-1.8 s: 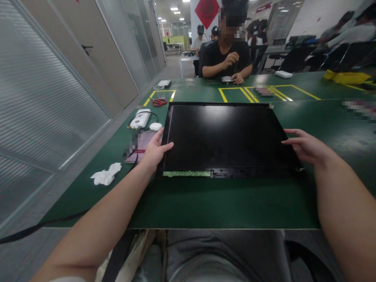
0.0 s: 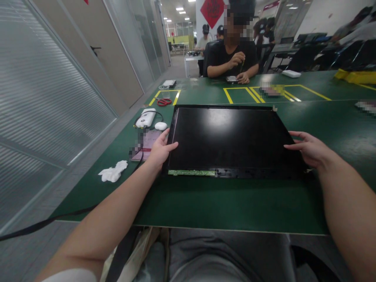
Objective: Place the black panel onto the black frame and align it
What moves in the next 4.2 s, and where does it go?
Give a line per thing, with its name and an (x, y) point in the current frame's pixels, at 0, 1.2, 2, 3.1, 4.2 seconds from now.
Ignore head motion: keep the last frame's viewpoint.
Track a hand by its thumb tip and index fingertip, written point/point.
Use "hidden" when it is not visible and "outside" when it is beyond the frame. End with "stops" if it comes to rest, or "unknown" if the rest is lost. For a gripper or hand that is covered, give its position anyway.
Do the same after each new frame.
left hand: (178, 144)/(170, 128) (181, 148)/(173, 134) stops
right hand: (284, 148)/(285, 133) (280, 145)/(280, 139) (284, 149)/(277, 141) unknown

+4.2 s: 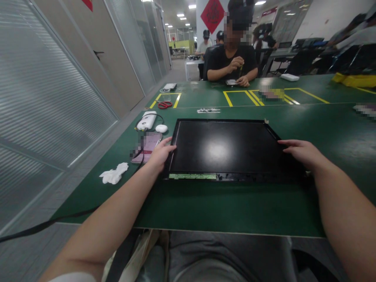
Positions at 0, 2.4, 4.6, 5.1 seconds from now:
black display panel: (227, 146) (243, 132) hidden hidden
left hand: (177, 148)/(173, 138) (174, 136)/(177, 129) (187, 157)/(189, 153) (187, 157)/(189, 153)
right hand: (283, 150)/(277, 142) (315, 131)/(297, 125) unknown

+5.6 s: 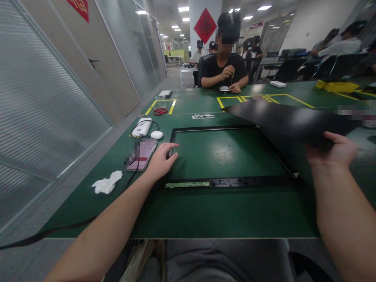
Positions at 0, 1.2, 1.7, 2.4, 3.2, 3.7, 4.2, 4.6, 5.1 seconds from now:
black display panel: (291, 123) (212, 143) (215, 145) (220, 148) stops
left hand: (178, 154)/(179, 147) (160, 142)/(163, 133) (164, 143)/(167, 134) (171, 147)/(174, 138) (174, 150)/(177, 141) (175, 149)/(176, 142) stops
right hand: (321, 136)/(332, 133) (287, 136)/(277, 135) (286, 138)/(277, 136) (283, 138)/(278, 139) (281, 139)/(277, 141) (277, 140)/(275, 142) (275, 142)/(274, 143) stops

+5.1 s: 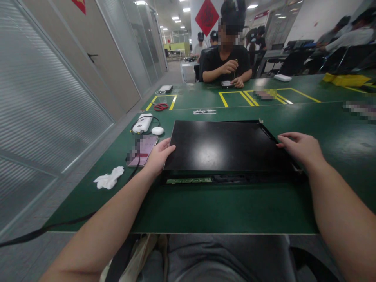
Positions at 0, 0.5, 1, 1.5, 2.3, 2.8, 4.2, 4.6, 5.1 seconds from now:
left hand: (178, 147)/(178, 139) (179, 148)/(179, 138) (179, 148)/(179, 140) (179, 148)/(179, 139) (176, 149)/(175, 145) stops
right hand: (278, 139)/(278, 139) (271, 143)/(272, 142) (278, 139)/(277, 140) (278, 140)/(277, 141) (277, 140)/(277, 142) (278, 142)/(277, 141) (280, 150)/(272, 144) stops

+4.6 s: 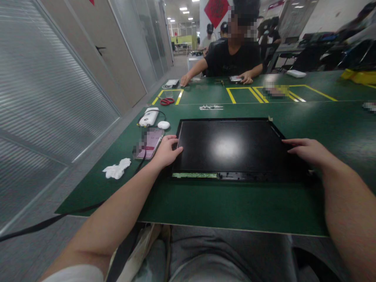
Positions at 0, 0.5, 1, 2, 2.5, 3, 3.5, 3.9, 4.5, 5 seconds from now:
left hand: (182, 149)/(181, 143) (182, 149)/(180, 142) (182, 150)/(181, 141) (177, 147)/(181, 144) (177, 147)/(181, 143) (177, 148)/(180, 144) (177, 148)/(180, 143) (175, 147)/(179, 142) (177, 144)/(177, 130) (178, 142)/(177, 133)

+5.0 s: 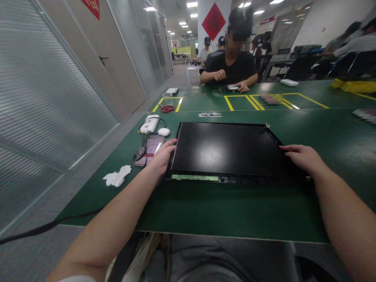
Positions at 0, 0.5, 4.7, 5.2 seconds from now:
black display panel: (229, 149) (229, 147) (320, 134) (323, 132)
left hand: (179, 148)/(177, 139) (181, 144)/(179, 138) (186, 159)/(188, 153) (186, 158)/(188, 153)
right hand: (286, 153)/(279, 149) (286, 154)/(280, 149) (326, 149)/(339, 147) (333, 147)/(345, 147)

